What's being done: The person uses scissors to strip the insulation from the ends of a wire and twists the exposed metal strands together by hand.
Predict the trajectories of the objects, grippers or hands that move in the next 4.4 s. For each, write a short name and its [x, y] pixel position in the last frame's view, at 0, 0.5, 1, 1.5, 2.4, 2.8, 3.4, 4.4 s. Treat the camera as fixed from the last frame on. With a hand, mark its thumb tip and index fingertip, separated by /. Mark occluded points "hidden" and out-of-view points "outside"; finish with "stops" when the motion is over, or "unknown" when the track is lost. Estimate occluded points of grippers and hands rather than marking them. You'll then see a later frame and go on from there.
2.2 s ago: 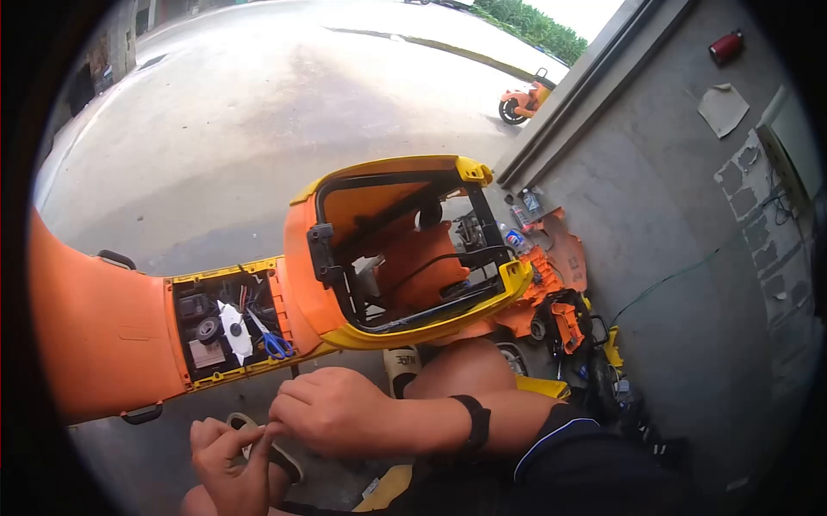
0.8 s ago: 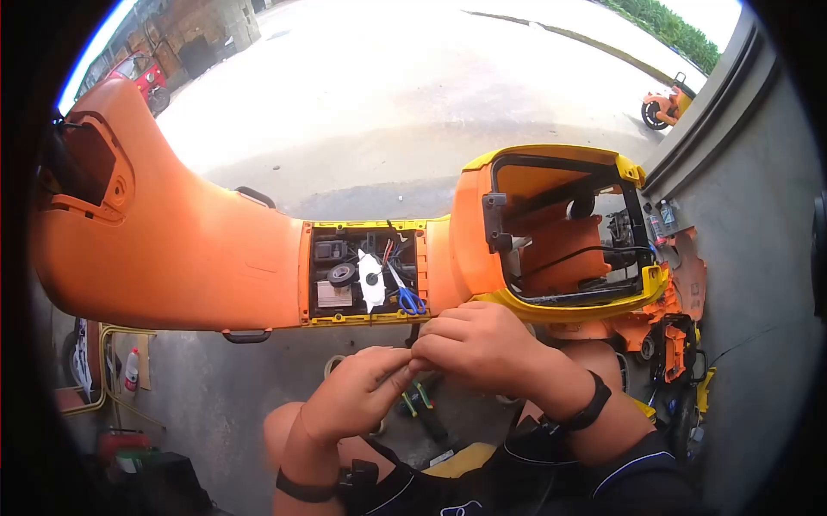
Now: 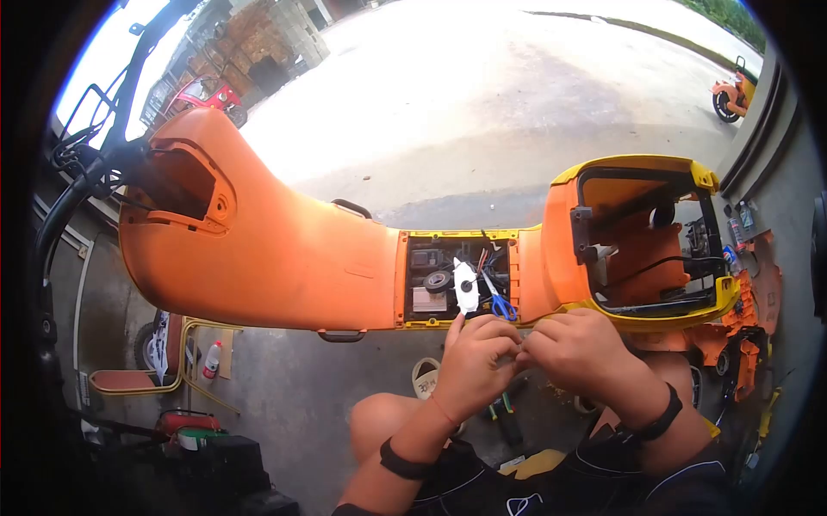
short yellow wire: [521, 348] hidden hidden hidden [507, 357] [509, 347] [427, 313] [442, 314]
left hand: [529, 361]/[517, 356] [526, 352]/[516, 348] [527, 356]/[524, 325] [501, 356]/[498, 349] [506, 373]/[507, 348] [504, 354]/[505, 351] [421, 317]/[424, 314] [432, 313]/[438, 298]
right hand: [530, 356]/[539, 350] [538, 348]/[555, 345] [534, 342]/[547, 336] [521, 356]/[528, 346] [516, 362]/[526, 353] [513, 345]/[523, 349] [502, 299]/[507, 293] [449, 316]/[450, 318]

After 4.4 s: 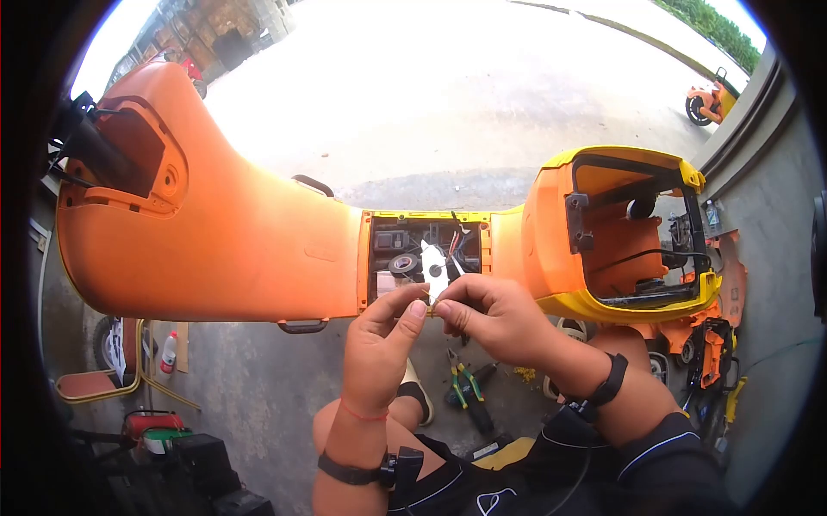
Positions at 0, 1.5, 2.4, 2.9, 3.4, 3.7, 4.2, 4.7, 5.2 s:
blue-handled scissors: [461, 272] [461, 272] [469, 276] [466, 300] [510, 291] [485, 313] [482, 332] [486, 324] [467, 325]
short yellow wire: [430, 307] [457, 295] [423, 354] [430, 333] [443, 320] [427, 308] [414, 293] [431, 290] [419, 289]
left hand: [420, 306]/[424, 288] [447, 289]/[462, 287] [417, 326]/[427, 324] [415, 329]/[429, 322] [431, 317]/[442, 309] [415, 308]/[427, 302] [410, 298]/[422, 297] [430, 297]/[428, 287] [420, 301]/[415, 289]
right hand: [439, 309]/[438, 311] [459, 298]/[451, 311] [469, 291]/[476, 285] [466, 321]/[469, 323] [509, 345]/[501, 307] [505, 361]/[490, 323] [517, 372]/[498, 335] [513, 361]/[499, 329] [498, 366]/[487, 328]

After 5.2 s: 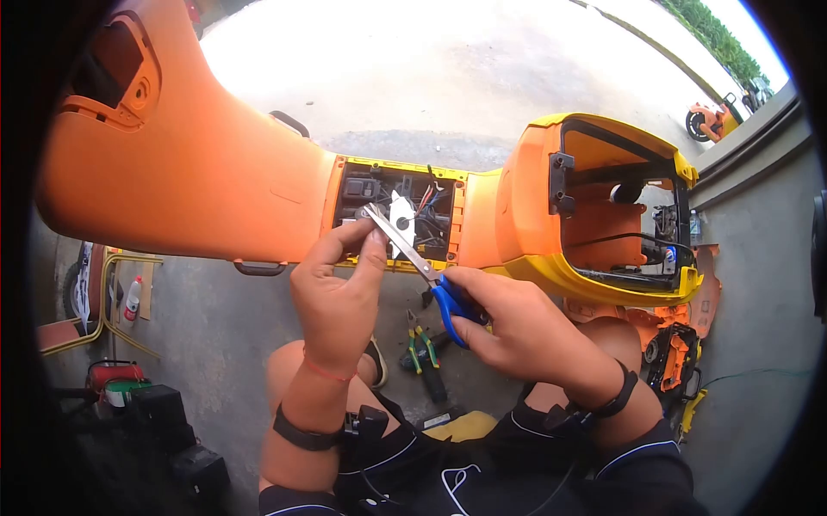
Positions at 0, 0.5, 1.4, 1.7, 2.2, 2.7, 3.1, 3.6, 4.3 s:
short yellow wire: [377, 226] [381, 227] [389, 237] [389, 233] [393, 231] [394, 229] [392, 235] [378, 224] [374, 222]
left hand: [377, 238]/[373, 225] [381, 242]/[380, 228] [386, 250]/[393, 231] [389, 245]/[393, 228] [393, 241]/[398, 230] [392, 239]/[400, 226] [383, 241]/[390, 232] [368, 244]/[375, 241] [361, 251]/[367, 244]
right hand: [456, 323]/[448, 278] [437, 329]/[435, 267] [440, 313]/[446, 250] [448, 309]/[453, 247] [453, 304]/[460, 246] [454, 303]/[461, 246] [451, 319]/[442, 262] [452, 326]/[418, 293] [442, 334]/[400, 300]

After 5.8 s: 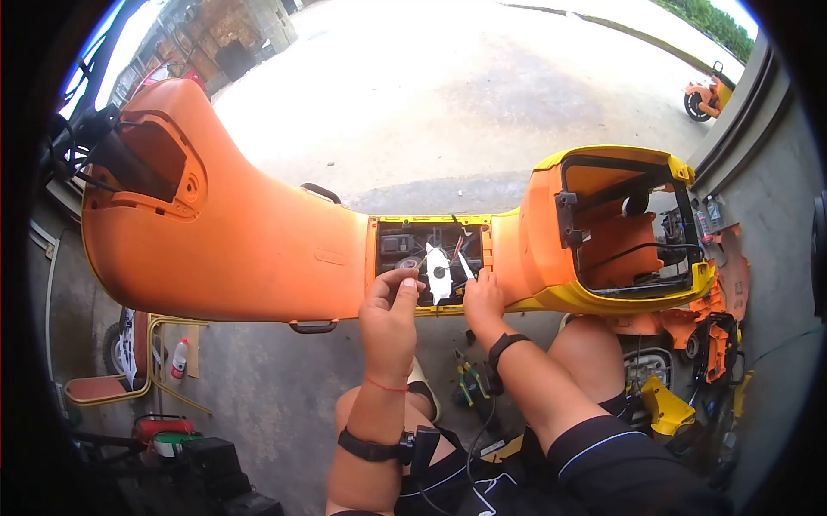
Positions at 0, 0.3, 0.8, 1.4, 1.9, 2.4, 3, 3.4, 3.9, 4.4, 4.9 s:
short yellow wire: [420, 268] [433, 266] [468, 278] [487, 303] [489, 335] [489, 362] [482, 366] [472, 337] [463, 327] [477, 344] [456, 318]
left hand: [410, 281]/[415, 273] [419, 285]/[424, 276] [459, 286]/[461, 278] [485, 312]/[487, 309] [460, 351]/[482, 348] [465, 382]/[482, 381] [455, 391]/[474, 391] [446, 373]/[464, 366] [460, 358]/[471, 351] [449, 366]/[470, 361] [451, 328]/[458, 326]
right hand: [471, 289]/[471, 285] [452, 263]/[452, 253] [482, 278]/[478, 265] [499, 300]/[503, 294] [500, 332]/[506, 321] [495, 356]/[503, 345] [488, 349]/[490, 345] [495, 315]/[489, 305] [472, 339]/[458, 323] [482, 328]/[480, 329] [470, 292]/[449, 287]

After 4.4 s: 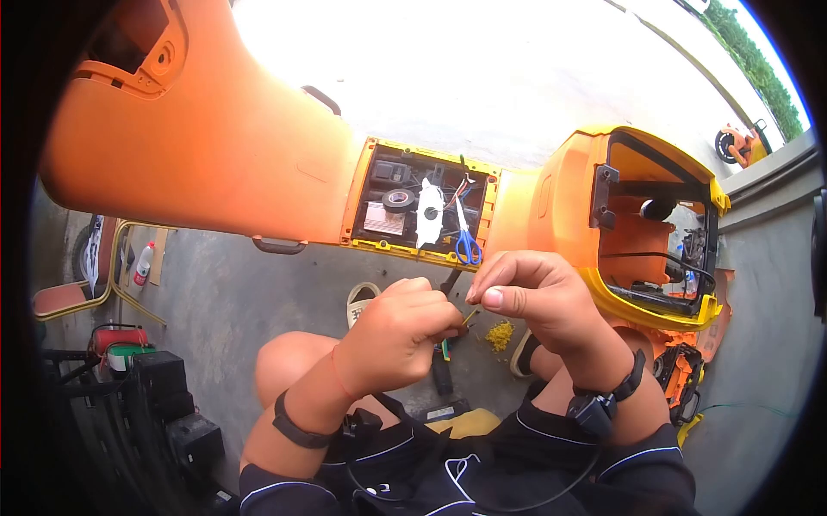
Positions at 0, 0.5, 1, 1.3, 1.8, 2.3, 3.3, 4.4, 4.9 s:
short yellow wire: [470, 315] [453, 275] [445, 273] [453, 278] [464, 275] [450, 297] [453, 309] [441, 360] [454, 354]
left hand: [427, 332]/[455, 332] [443, 287]/[452, 286] [451, 291]/[448, 289] [459, 298]/[463, 288] [465, 300]/[476, 290] [445, 307]/[449, 303] [448, 324]/[448, 318] [441, 366]/[438, 368] [428, 371]/[434, 375]
right hand: [485, 298]/[481, 297] [481, 248]/[452, 234] [454, 272]/[442, 266] [459, 269]/[447, 267] [474, 259]/[465, 257] [473, 287]/[457, 260] [466, 317]/[462, 303] [458, 357]/[483, 346] [466, 348]/[473, 342]

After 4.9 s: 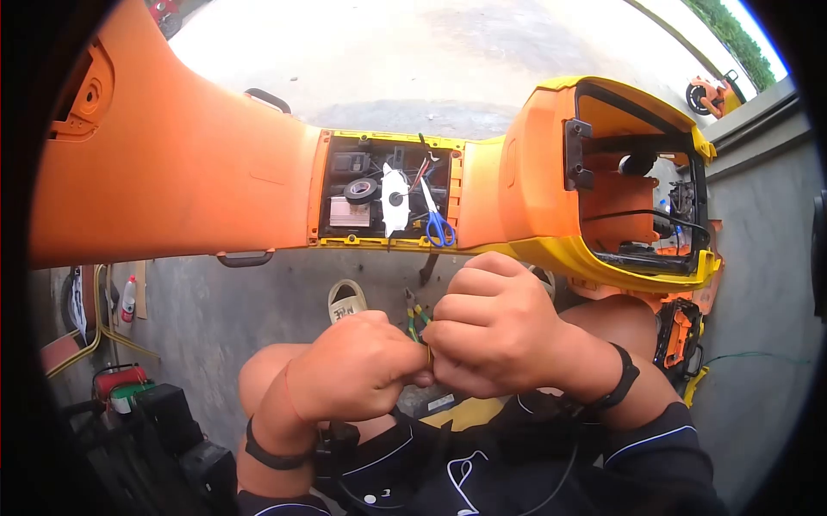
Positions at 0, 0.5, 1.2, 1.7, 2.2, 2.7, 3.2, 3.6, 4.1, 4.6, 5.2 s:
short yellow wire: [429, 353] [434, 369] [496, 425] [426, 350] [432, 344] [416, 335] [412, 304] [416, 296] [418, 304] [421, 294] [415, 292]
left hand: [405, 375]/[412, 379] [404, 394]/[419, 398] [447, 460]/[458, 465] [434, 398]/[439, 397] [437, 379]/[439, 376] [433, 363]/[435, 357] [413, 321]/[398, 274] [397, 305]/[398, 292] [406, 310]/[400, 303] [403, 305]/[400, 299] [393, 299]/[390, 295]
right hand: [441, 346]/[446, 340] [450, 349]/[449, 347] [518, 271]/[507, 269] [448, 341]/[429, 322] [439, 322]/[422, 324] [426, 321]/[413, 323] [431, 305]/[429, 297] [436, 301]/[436, 290] [436, 304]/[439, 295] [437, 295]/[440, 289] [433, 299]/[433, 284]

